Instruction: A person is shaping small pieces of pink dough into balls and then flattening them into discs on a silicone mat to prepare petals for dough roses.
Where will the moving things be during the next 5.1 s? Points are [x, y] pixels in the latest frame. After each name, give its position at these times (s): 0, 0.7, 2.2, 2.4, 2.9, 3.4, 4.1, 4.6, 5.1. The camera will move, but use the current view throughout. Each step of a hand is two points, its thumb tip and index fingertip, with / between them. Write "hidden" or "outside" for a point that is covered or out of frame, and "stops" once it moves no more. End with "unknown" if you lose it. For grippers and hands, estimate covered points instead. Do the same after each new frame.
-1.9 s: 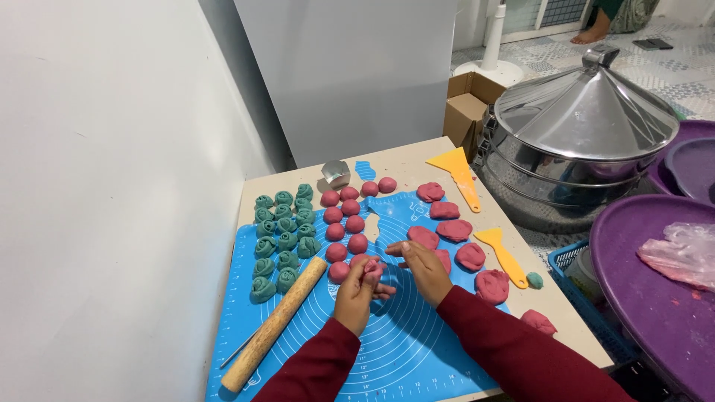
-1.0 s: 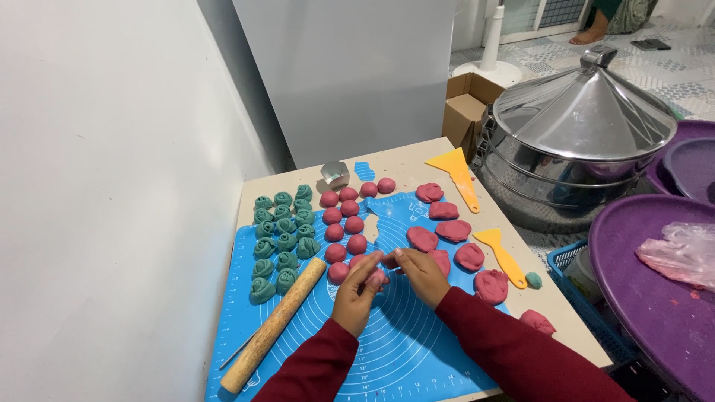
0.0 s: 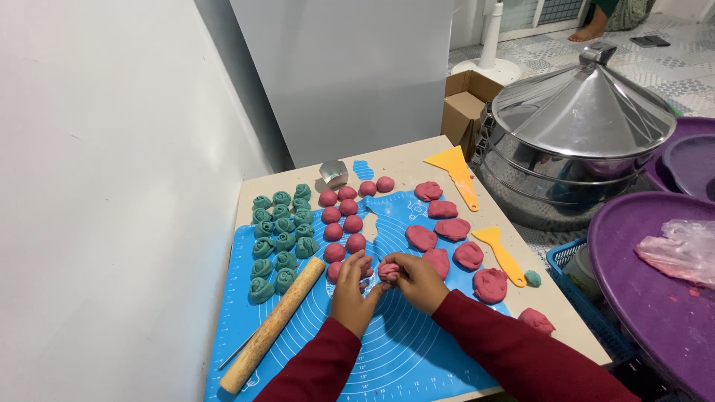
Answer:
pink dough ball: [389, 271] [378, 266] [367, 287] [371, 277] [373, 281] [396, 258] [402, 253] [403, 261] [406, 255]
left hand: [388, 283]/[374, 259] [370, 275]/[381, 270] [361, 273]/[374, 280] [361, 270]/[374, 260] [364, 270]/[375, 269] [370, 271]/[371, 254] [382, 286]/[389, 279] stops
right hand: [392, 275]/[379, 272] [374, 281]/[373, 259] [401, 251]/[377, 244] [399, 248]/[376, 248] [363, 303]/[362, 257] [385, 262]/[378, 245] [389, 271]/[391, 243] [392, 253]/[389, 263] [395, 250]/[390, 253]

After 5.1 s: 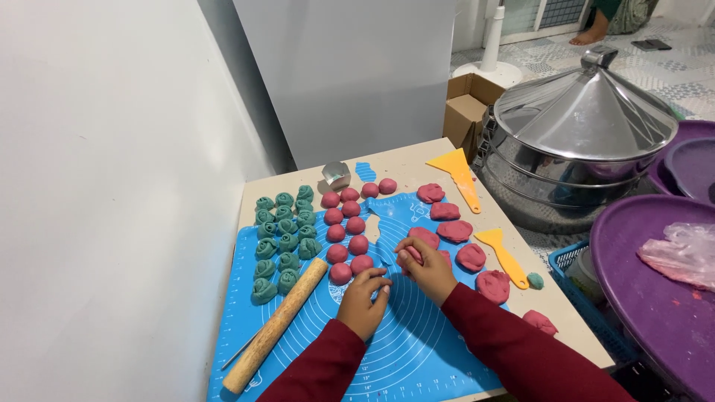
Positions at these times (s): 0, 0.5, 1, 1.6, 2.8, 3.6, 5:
pink dough ball: [410, 257] [406, 257] [408, 258] [406, 260] [410, 261] [406, 259] [394, 266]
left hand: [386, 287]/[394, 283] [386, 287]/[394, 284] [386, 287]/[394, 283] [386, 287]/[394, 283] [386, 289]/[394, 286] [387, 290]/[395, 287] [384, 279]/[387, 259]
right hand: [399, 252]/[394, 254] [398, 252]/[391, 246] [388, 266]/[391, 252] [397, 262]/[388, 253] [390, 260]/[392, 254] [386, 265]/[390, 249] [392, 262]/[379, 257]

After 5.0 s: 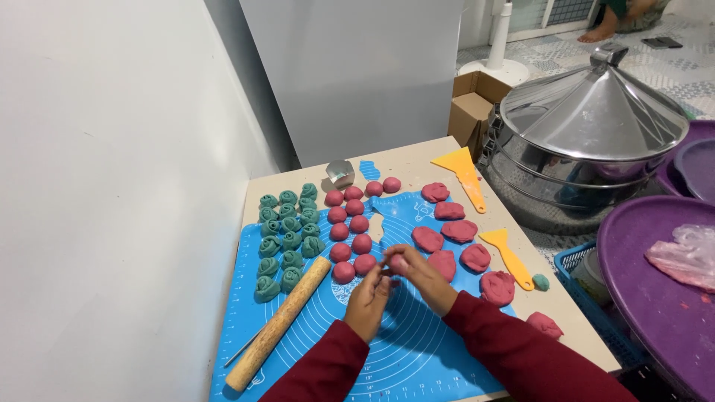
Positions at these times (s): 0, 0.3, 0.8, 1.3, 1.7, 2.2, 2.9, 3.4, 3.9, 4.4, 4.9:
pink dough ball: [399, 265] [375, 281] [372, 296] [387, 297] [386, 290] [400, 280] [414, 310] [416, 310] [419, 311] [417, 302] [416, 303]
left hand: [388, 277]/[391, 257] [366, 265]/[376, 259] [369, 264]/[374, 293] [378, 272]/[385, 256] [356, 268]/[391, 254] [414, 320]/[393, 263] [420, 348]/[395, 279] stops
right hand: [397, 260]/[383, 256] [411, 267]/[368, 252] [401, 256]/[380, 264] [377, 312]/[362, 266] [376, 297]/[365, 270] [393, 279]/[393, 283] [409, 315]/[395, 290] [426, 327]/[402, 308] [421, 314]/[399, 300] [428, 314]/[404, 293] [413, 319]/[395, 293]

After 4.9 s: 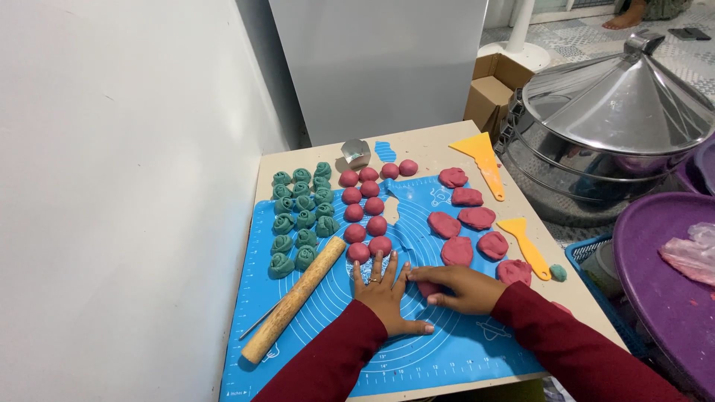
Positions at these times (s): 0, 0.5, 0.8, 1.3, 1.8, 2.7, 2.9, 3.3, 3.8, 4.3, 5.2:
right hand: [426, 303]/[408, 276] [433, 274]/[415, 260] [421, 302]/[410, 288] [415, 294]/[406, 283] [423, 303]/[408, 294] [432, 306]/[409, 294] [424, 288]/[411, 265] [427, 285]/[416, 261] [419, 293]/[405, 270] [418, 300]/[400, 279] [425, 300]/[402, 286]

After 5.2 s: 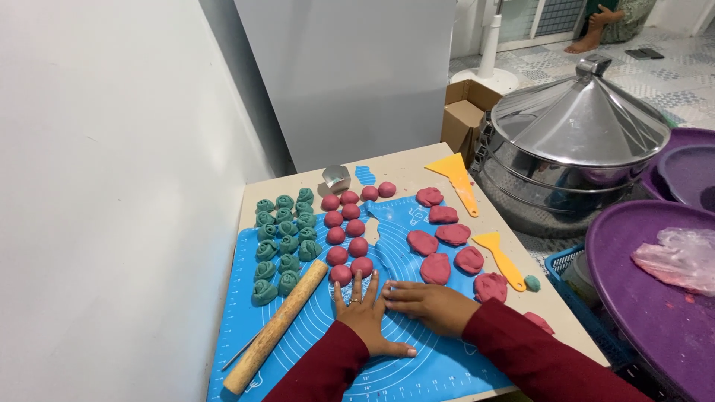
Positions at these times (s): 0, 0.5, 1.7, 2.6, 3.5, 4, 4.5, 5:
left hand: [414, 356]/[386, 285] [416, 355]/[392, 281] [415, 354]/[391, 280] [390, 288]/[368, 263] [385, 291]/[368, 269] [386, 291]/[367, 267] [386, 292]/[368, 267] [412, 319]/[404, 282]
right hand: [409, 318]/[385, 305] [417, 312]/[397, 302] [424, 311]/[398, 296] [392, 198]/[404, 180] [397, 201]/[401, 195] [407, 198]/[403, 195] [419, 191]/[415, 190] [430, 252]/[406, 230]

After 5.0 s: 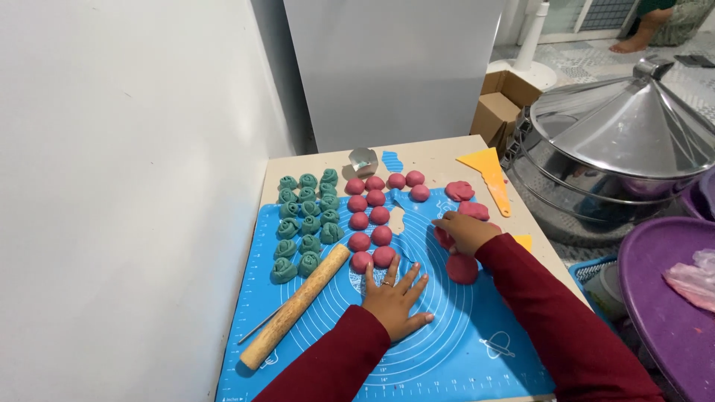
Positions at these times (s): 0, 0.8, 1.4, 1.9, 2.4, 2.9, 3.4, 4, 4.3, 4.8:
pink dough piece: [445, 237] [440, 233] [384, 261] [399, 269] [408, 274] [418, 272] [394, 269] [401, 288] [408, 275] [395, 275]
left hand: [434, 316]/[426, 276] [429, 285]/[411, 250] [392, 256]/[398, 244] [396, 268]/[401, 268] [399, 265]/[414, 263] [405, 265]/[413, 254] [380, 251]/[402, 250] [399, 259]/[407, 272] [409, 268]/[418, 249] [390, 261]/[399, 249]
right hand: [455, 249]/[431, 223] [441, 230]/[436, 215] [404, 295]/[388, 249] [400, 288]/[388, 251] [399, 289]/[390, 254] [425, 259]/[408, 263] [403, 283]/[386, 256] [396, 307]/[382, 260] [399, 294]/[390, 251] [390, 306]/[388, 250]

